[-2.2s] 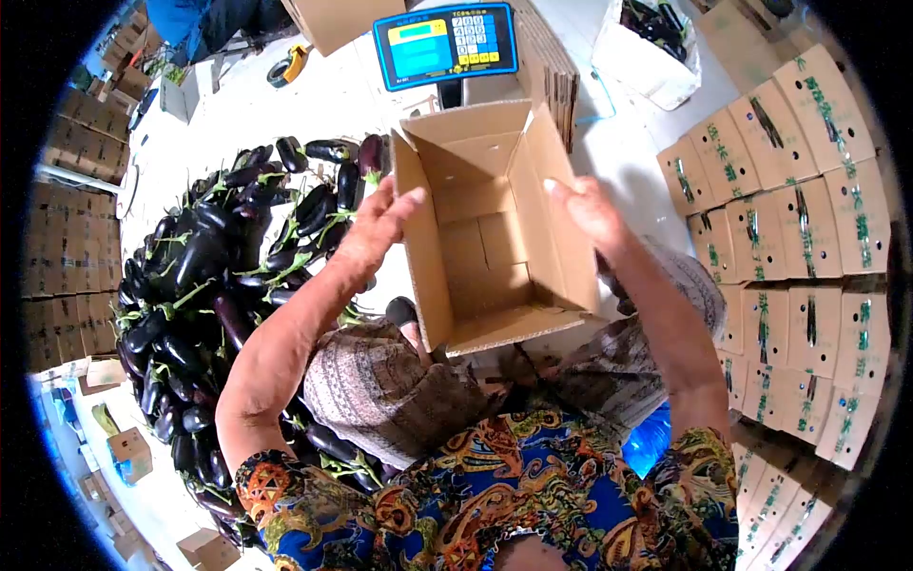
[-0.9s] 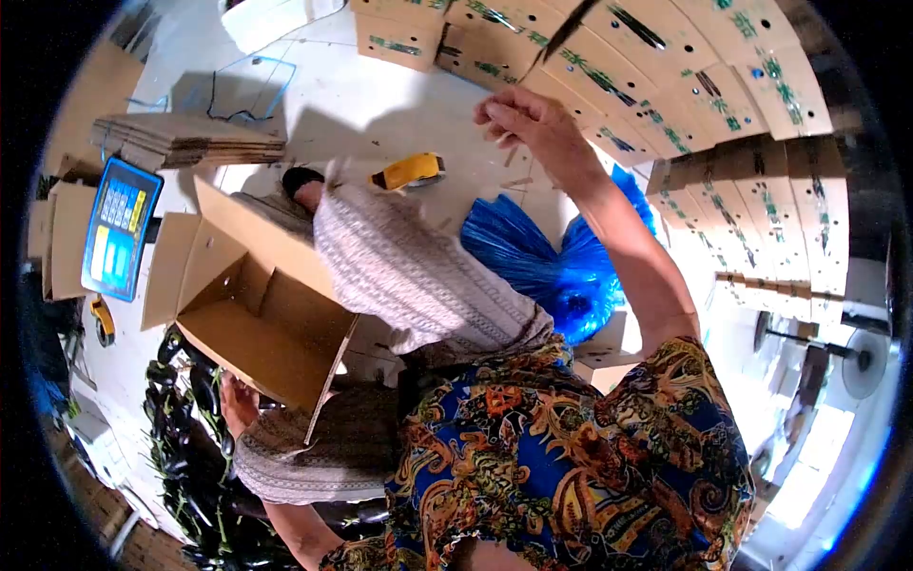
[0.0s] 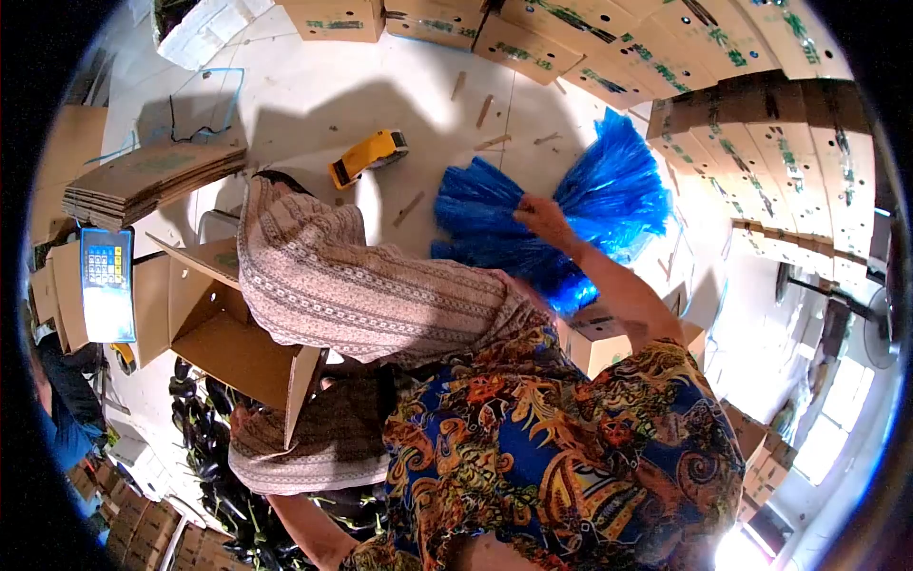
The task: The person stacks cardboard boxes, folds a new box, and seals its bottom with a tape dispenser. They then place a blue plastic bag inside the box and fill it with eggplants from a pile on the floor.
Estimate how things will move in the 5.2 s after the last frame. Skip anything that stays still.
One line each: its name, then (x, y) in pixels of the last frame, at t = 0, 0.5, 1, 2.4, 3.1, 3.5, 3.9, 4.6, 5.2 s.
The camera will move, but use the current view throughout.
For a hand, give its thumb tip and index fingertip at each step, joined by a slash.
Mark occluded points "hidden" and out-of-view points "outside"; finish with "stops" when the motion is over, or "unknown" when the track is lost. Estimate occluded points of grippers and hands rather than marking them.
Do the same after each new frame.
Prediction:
open cardboard box: (235, 325) (235, 364) stops
blue plastic bag: (485, 207) (425, 205) (250, 386) (147, 473) (196, 442) (185, 450) (192, 451) (193, 444) (174, 428)
left hand: (241, 430)/(247, 419) (141, 434)/(128, 414) (228, 309)/(217, 268) unknown
right hand: (515, 217)/(521, 213) (447, 190)/(455, 195) (320, 353)/(314, 323) (211, 408)/(210, 398) (164, 388)/(162, 386) (164, 370)/(177, 371) (177, 405)/(176, 392) (156, 366)/(162, 365) (141, 315)/(147, 307)

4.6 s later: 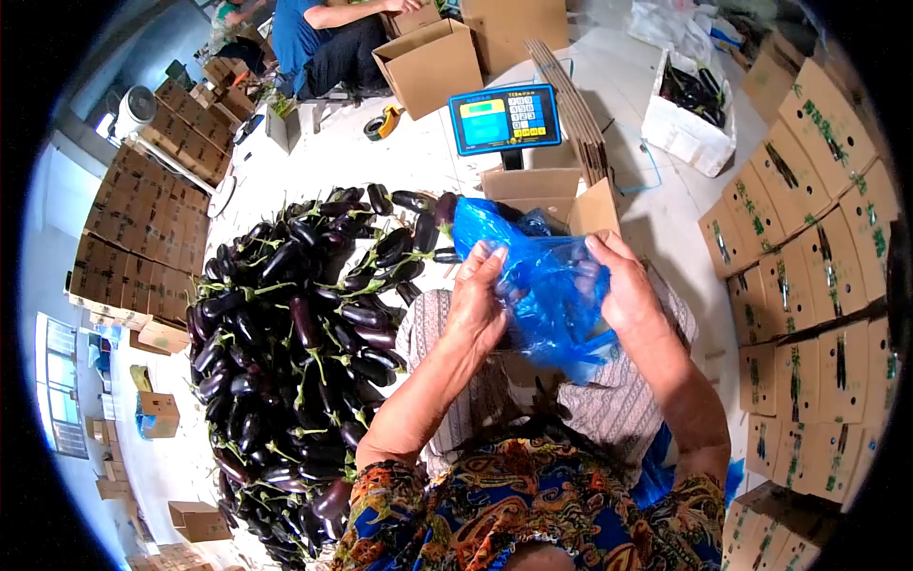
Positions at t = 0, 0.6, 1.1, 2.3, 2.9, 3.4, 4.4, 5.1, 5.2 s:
blue plastic bag: (542, 285) (532, 256) (536, 230) (550, 217) (550, 221) (550, 273) (532, 270) stops
left hand: (504, 245)/(502, 245) (432, 199)/(430, 206) (410, 169)/(414, 180) (497, 210)/(491, 183) (518, 266)/(536, 205) (482, 383)/(496, 376) (442, 299)/(438, 297) (455, 316)/(452, 318) (442, 324)/(437, 325)
right hand: (590, 238)/(590, 244) (640, 230)/(635, 230) (653, 186)/(650, 203) (595, 197)/(601, 185) (617, 269)/(623, 269) (628, 387)/(626, 385) (581, 384)/(577, 369) (558, 327)/(559, 321) (568, 313)/(565, 298)

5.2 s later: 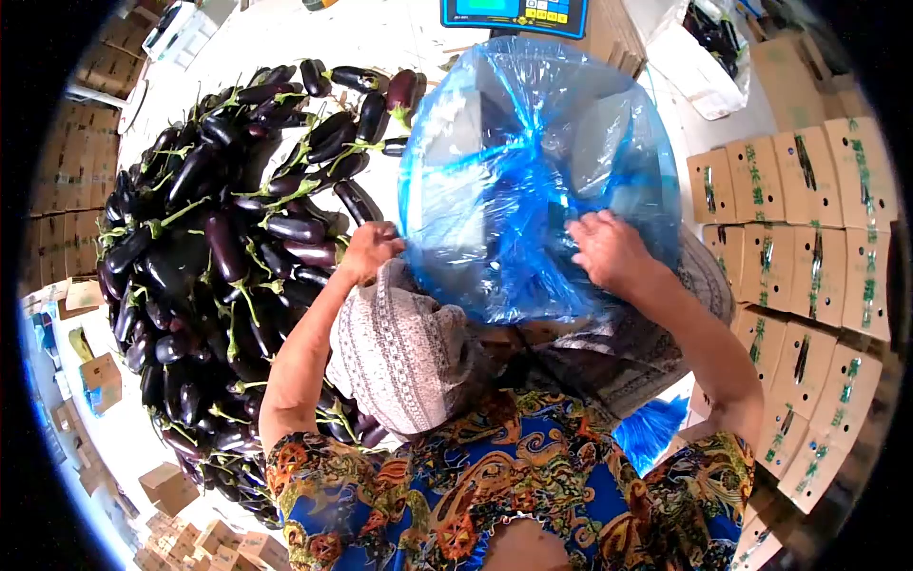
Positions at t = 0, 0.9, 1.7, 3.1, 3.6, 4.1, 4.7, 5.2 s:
open cardboard box: (535, 200) (535, 200) (535, 200) (558, 211) (544, 181) (550, 196) (544, 204) (540, 209)
blue plastic bag: (535, 186) (531, 213) (531, 201) (545, 207) (524, 176) (533, 187) (524, 198) (523, 201)
plump dark eggplant: (371, 117) (371, 117) (371, 117) (371, 117) (371, 117) (371, 117) (371, 117) (307, 214)
long-stemmed dark eggplant: (395, 147) (395, 147) (395, 147) (395, 147) (395, 147) (395, 147) (395, 147) (352, 208)
left hand: (403, 246)/(395, 246) (416, 250)/(420, 248) (486, 154)/(517, 140) (397, 300)/(401, 294) (348, 313)/(347, 306) (326, 234)/(321, 222) (352, 157)/(351, 150) (313, 270)/(308, 273)
right hand: (576, 254)/(575, 234) (599, 238)/(617, 166) (526, 263)/(525, 259) (519, 209)/(510, 193) (515, 193)/(507, 180) (505, 191)/(497, 179) stops

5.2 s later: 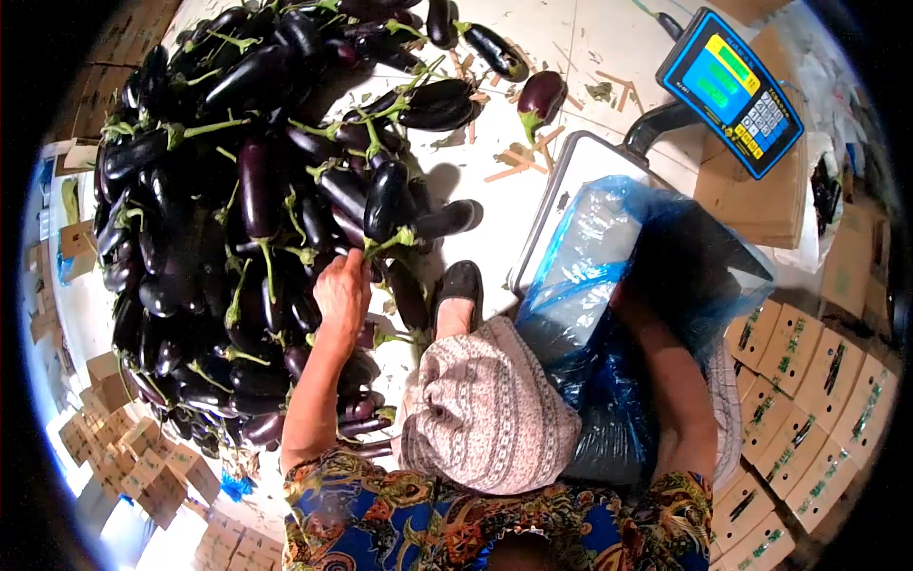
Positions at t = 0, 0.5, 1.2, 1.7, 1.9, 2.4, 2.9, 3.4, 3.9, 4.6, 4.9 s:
plump dark eggplant: (385, 200) (428, 233) (459, 210) (752, 278) (645, 328) hidden hidden hidden hidden hidden hidden
long-stemmed dark eggplant: (444, 220) (480, 247) (461, 315) (461, 315) (427, 228) (435, 212) (611, 270) (685, 320) hidden hidden hidden
long-stemmed dark eggplant: (368, 110) (368, 110) (368, 110) (368, 110) (368, 110) (368, 110) (368, 110) (368, 110) (368, 110) (388, 105) (404, 78)
left hand: (367, 267)/(359, 268) (468, 272)/(464, 236) (418, 191)/(491, 221) (449, 158)/(462, 153) (422, 259)/(405, 223) (422, 237)/(435, 231) (572, 315)/(597, 288) (413, 142)/(415, 114) (434, 129)/(441, 120) (403, 117)/(393, 100) (372, 94)/(366, 77)
right hand: (601, 273)/(601, 257) (605, 277)/(607, 263) (633, 312)/(637, 300) (799, 300)/(747, 248) (644, 324)/(635, 291) (601, 252)/(598, 256) (637, 274)/(618, 260) (677, 289)/(664, 271) (627, 252)/(637, 232) stops

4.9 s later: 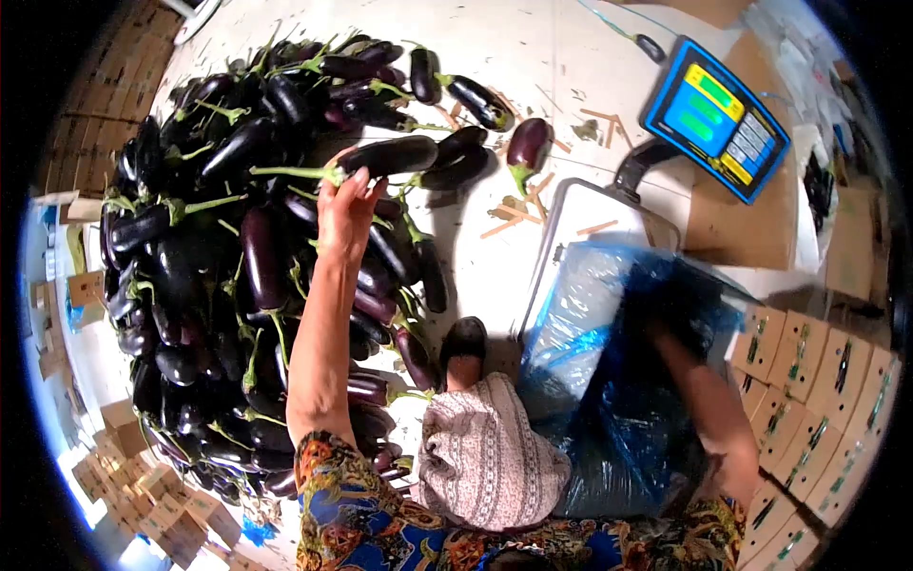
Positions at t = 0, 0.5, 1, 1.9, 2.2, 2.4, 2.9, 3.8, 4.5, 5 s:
long-stemmed dark eggplant: (388, 157) (694, 398) (647, 349) hidden hidden hidden hidden hidden (602, 302) (602, 302)
slender dark eggplant: (431, 274) (431, 274) (431, 274) (431, 274) (431, 274) (431, 274) (476, 259) (391, 234) stops
dark eggplant: (394, 253) (394, 253) (394, 253) (395, 239) (394, 229) (417, 183) stops
stack of flattened cardboard boxes: (745, 217) (745, 217) (745, 217) (745, 217) (745, 217) (745, 217) (745, 217) (745, 217) (745, 217) (761, 206)
left hand: (360, 172)/(353, 153) (634, 428)/(685, 377) (459, 313)/(467, 296) (415, 243)/(383, 221) (404, 236)/(380, 218) (394, 272)/(375, 247) (499, 282)/(465, 242) (427, 386)/(404, 373) (546, 274)/(547, 266) (539, 269)/(539, 266)
right hand: (625, 295)/(632, 276) (715, 331)/(680, 320) (634, 316)/(655, 278) (640, 315)/(644, 302) (633, 311)/(638, 303) (619, 316)/(628, 316) (602, 377)/(609, 363) (571, 373)/(568, 360) (735, 322)/(736, 316) (766, 233)/(779, 228)

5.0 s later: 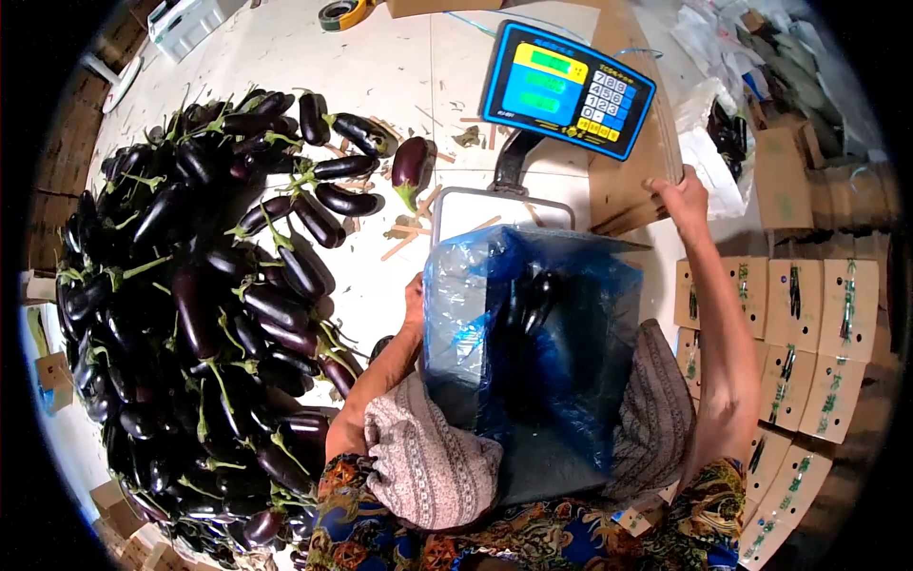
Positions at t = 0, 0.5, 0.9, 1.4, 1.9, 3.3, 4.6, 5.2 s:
digital platform scale: (568, 90) (450, 90) (461, 82) stops
stack of flattened cardboard boxes: (639, 157) (564, 114) (570, 117) (562, 137) (554, 139) (526, 178) stops
left hand: (438, 276)/(439, 273) (386, 309)/(388, 310) (382, 304)/(383, 292) (376, 285)/(365, 278) (353, 343)/(354, 338) (363, 505)/(363, 500) (377, 442)/(363, 429) (285, 420)/(272, 410)
right hand: (652, 181)/(670, 173) (590, 152)/(608, 133) (595, 157)/(623, 129) (602, 198)/(638, 161) (608, 180)/(642, 149) (522, 287)/(510, 252) (488, 312)/(525, 269) (511, 315)/(519, 286)

